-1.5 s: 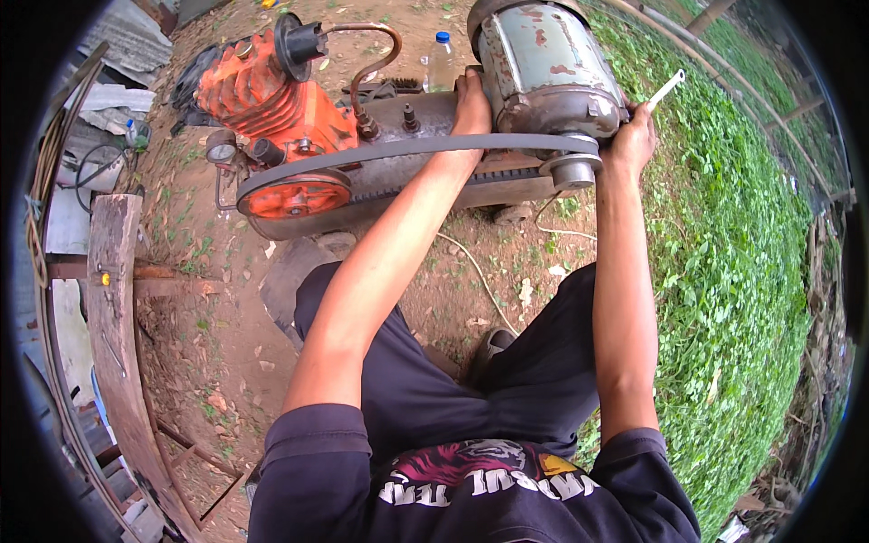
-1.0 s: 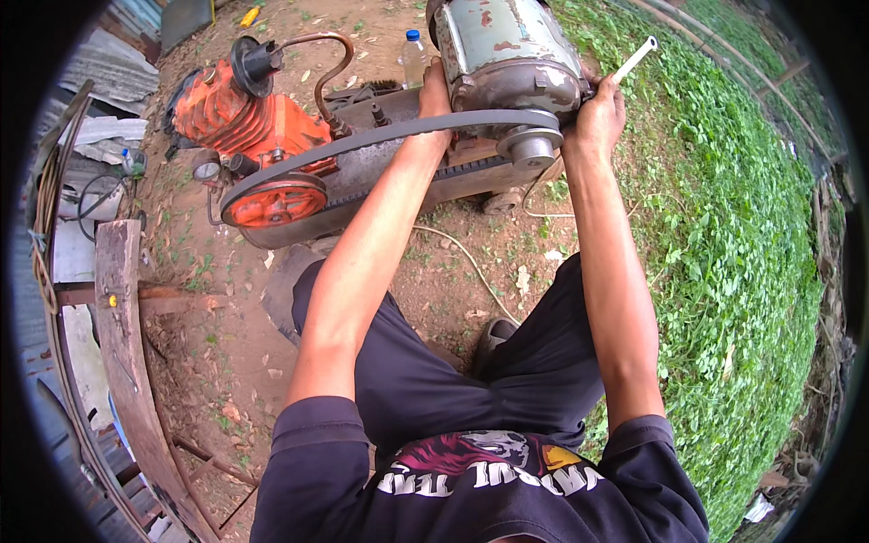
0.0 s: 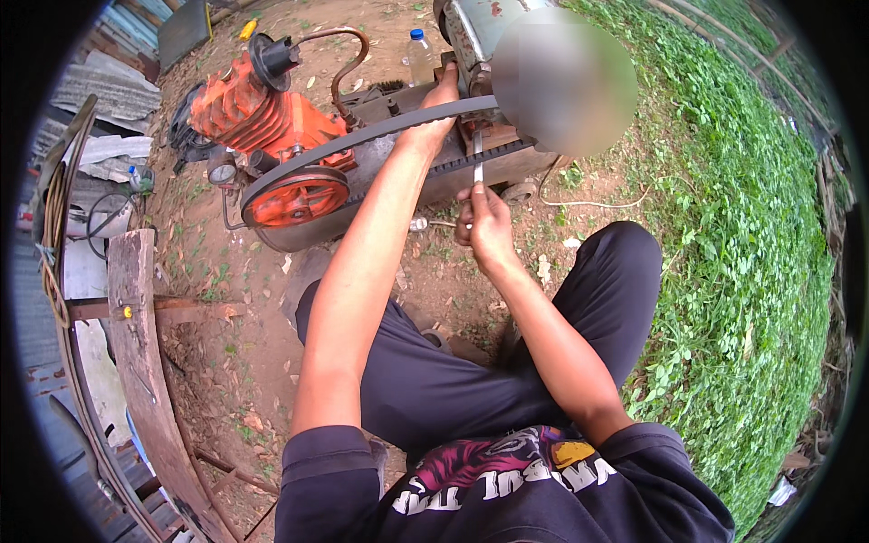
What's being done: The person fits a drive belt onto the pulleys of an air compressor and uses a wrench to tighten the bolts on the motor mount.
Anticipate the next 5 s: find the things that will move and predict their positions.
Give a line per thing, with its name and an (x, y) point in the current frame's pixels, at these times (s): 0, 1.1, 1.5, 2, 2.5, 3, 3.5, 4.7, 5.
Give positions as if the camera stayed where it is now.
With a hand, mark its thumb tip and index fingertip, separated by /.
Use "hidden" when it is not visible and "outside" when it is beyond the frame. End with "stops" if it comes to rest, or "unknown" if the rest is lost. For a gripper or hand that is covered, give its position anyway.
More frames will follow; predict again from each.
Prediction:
silver combination wrench: (478, 166) (485, 170) (477, 173) (483, 179) (485, 174) (486, 179) (599, 150) (537, 251) (537, 251)
left hand: (450, 64)/(453, 77) (457, 75)/(483, 84) (438, 73)/(471, 77) (407, 70)/(438, 68) (416, 71)/(447, 64) (425, 73)/(459, 74) (460, 55)/(473, 51) unknown
right hand: (479, 184)/(461, 198) (488, 190)/(484, 168) (481, 191)/(476, 168) (488, 201)/(485, 180) (474, 191)/(471, 171) (493, 202)/(484, 188) (607, 162)/(592, 158) (617, 67)/(598, 90) (612, 65)/(586, 85)

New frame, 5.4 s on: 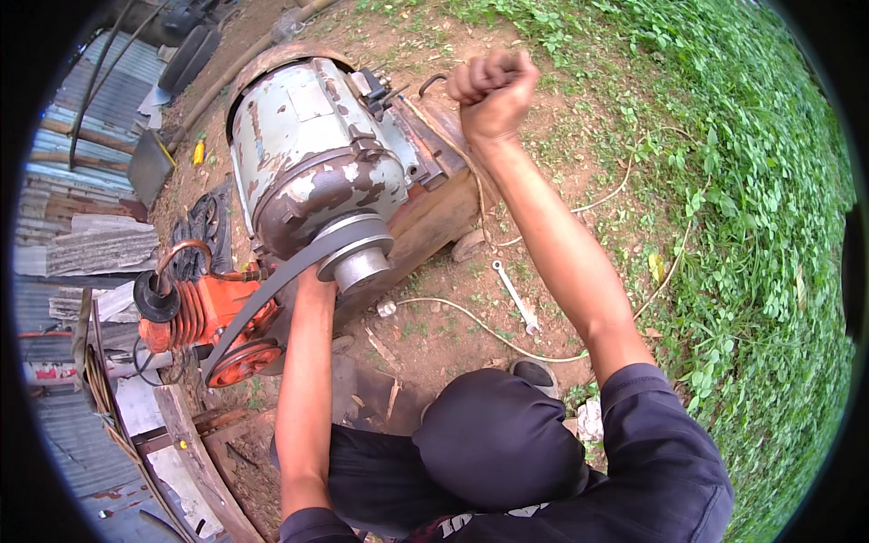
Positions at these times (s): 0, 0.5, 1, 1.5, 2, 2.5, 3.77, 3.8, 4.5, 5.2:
black toothed drive belt: (280, 277) (280, 277) (280, 277) (280, 277) (280, 277) (280, 277) (280, 277) (280, 277) (277, 251) (280, 275)
grey electric motor with chipped paint: hidden hidden hidden hidden (329, 154) (338, 146) (310, 149) stops
right hand: (486, 58)/(467, 99) (489, 92)/(450, 124) (428, 159)/(426, 133) (462, 171)/(440, 128) (445, 161)/(432, 134) (449, 161)/(445, 132) (416, 268)/(426, 250) (416, 271)/(427, 254) (348, 245)/(329, 227) (333, 318)/(272, 326)

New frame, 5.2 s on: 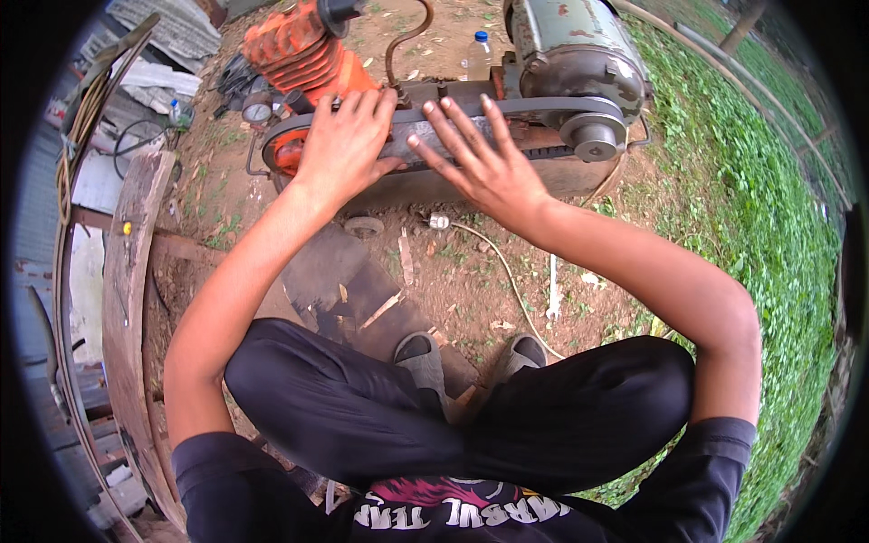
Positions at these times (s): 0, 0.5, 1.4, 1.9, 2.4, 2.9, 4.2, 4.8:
black toothed drive belt: (414, 114) (427, 124) (449, 122) (439, 120) (444, 116) (444, 113) (463, 97) (463, 97)
left hand: (391, 159)/(387, 91) (410, 161)/(420, 94) (417, 131)/(411, 125) (482, 139)/(464, 120) (483, 137)/(468, 119) (485, 150)/(478, 121) (568, 36)/(538, 30) (602, 36)/(563, 49)
right hand: (461, 177)/(416, 136) (463, 142)/(447, 112) (648, 80)/(628, 71) (650, 77)/(617, 77) (648, 67)/(612, 68) (647, 66)/(613, 69) (650, 62)/(617, 70) (534, 156)/(532, 156)

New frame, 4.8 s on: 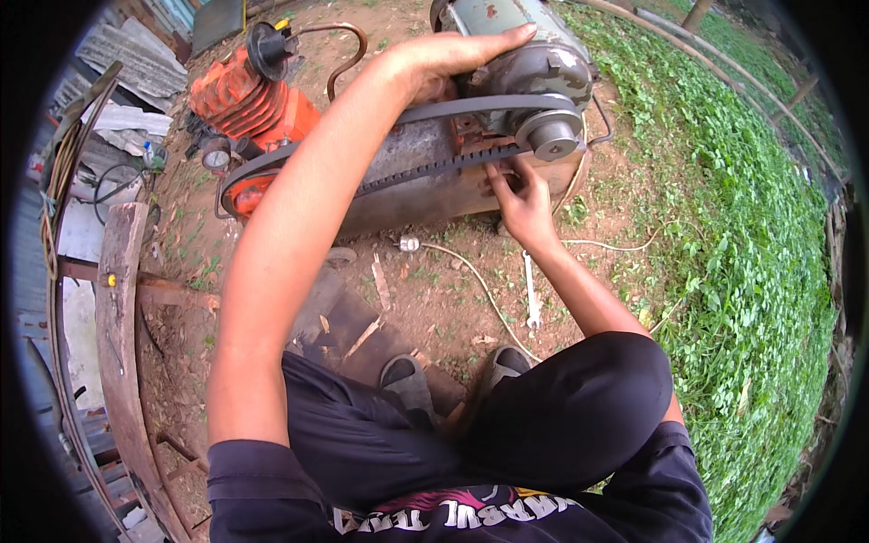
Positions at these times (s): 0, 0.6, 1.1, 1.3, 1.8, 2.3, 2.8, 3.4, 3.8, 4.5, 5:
grey electric motor with chipped paint: (523, 57) (519, 50) (516, 46) (514, 48) (544, 65) (523, 59) (529, 60) (516, 60) (492, 60) (492, 73) (491, 73)
left hand: (541, 36)/(509, 54) outside/(469, 21) outside/(458, 8) outside/(474, 14) (523, 21)/(506, 7) (538, 88)/(527, 6) (535, 90)/(536, 17) (516, 11)/outside (485, 24)/(433, 35) (506, 45)/(410, 48) (501, 41)/(410, 48)
right hand: (493, 169)/(491, 168) (469, 156)/(469, 149) (453, 150)/(465, 148) (453, 157)/(463, 152) (526, 189)/(525, 178) (550, 152)/(578, 132) (544, 148)/(566, 134) (569, 163)/(570, 134) (648, 93)/(635, 106) (552, 38)/(535, 63) (596, 70)/(566, 76)

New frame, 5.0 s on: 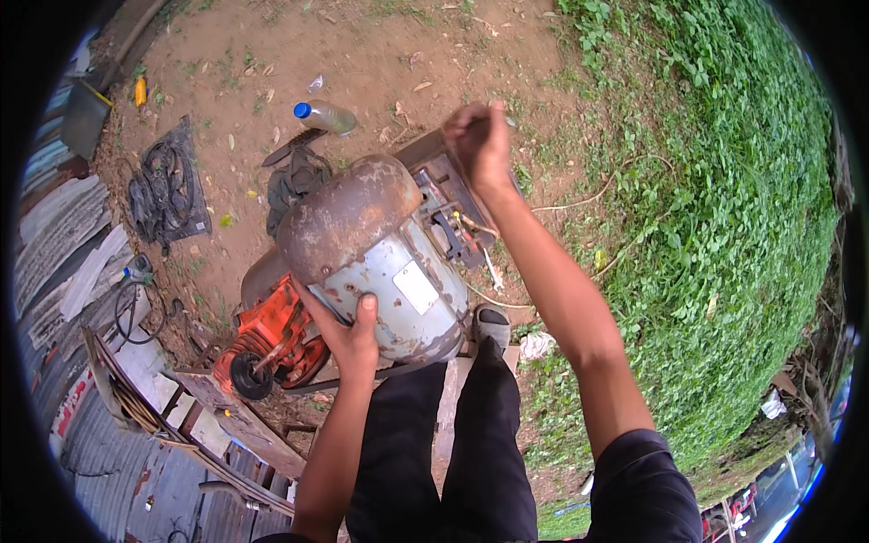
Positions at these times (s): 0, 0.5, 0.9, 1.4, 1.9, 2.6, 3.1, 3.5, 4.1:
grey electric motor with chipped paint: (376, 265) (376, 261) (381, 262) (393, 281) (393, 284) (390, 270) stops
left hand: (371, 298)/(297, 270) (351, 269)/(301, 238) (326, 273)/(338, 230) (341, 306)/(332, 250) (435, 330)/(424, 329) (399, 272)/(360, 262) (393, 271)/(333, 263) (394, 269)/(355, 259) (422, 287)/(355, 254)
right hand: (502, 100)/(462, 124) (483, 253)/(480, 238) (478, 257)/(478, 239) (505, 256)/(491, 240) (508, 229)/(489, 210) (477, 247)/(478, 227) (475, 251)/(476, 230) (470, 254)/(475, 232) (476, 247)/(481, 224)

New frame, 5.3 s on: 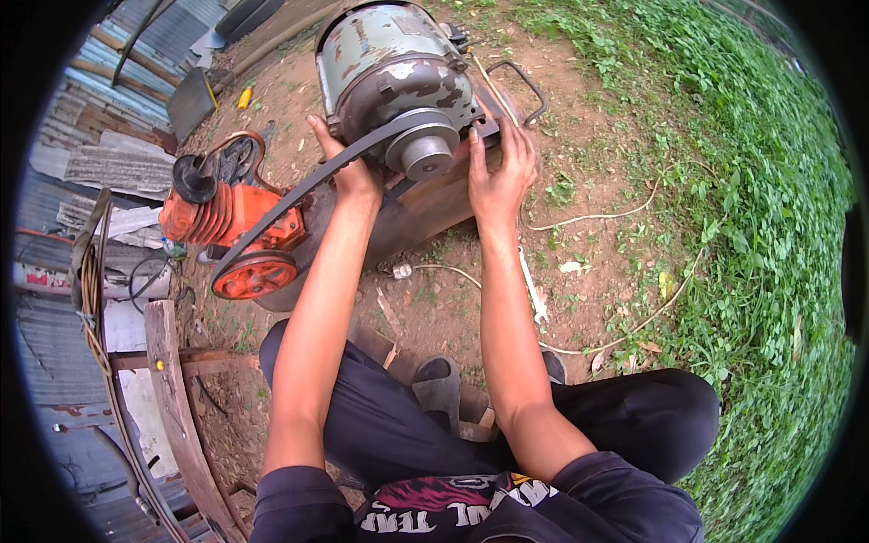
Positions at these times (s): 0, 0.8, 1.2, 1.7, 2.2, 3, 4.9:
grey electric motor with chipped paint: (391, 79) (390, 78) (388, 81) (389, 80) (388, 79) (389, 87) (291, 132)
left hand: (306, 115)/(357, 90) (311, 126)/(349, 91) (311, 136)/(342, 102) (312, 134)/(343, 100) (311, 133)/(345, 99) (300, 144)/(336, 118) (255, 353)/(254, 327)
right hand: (475, 138)/(507, 118) (554, 95)/(531, 119) (549, 70)/(541, 107) (584, 82)/(567, 108) (548, 76)/(538, 110) (508, 124)/(505, 133) (271, 361)/(273, 355)

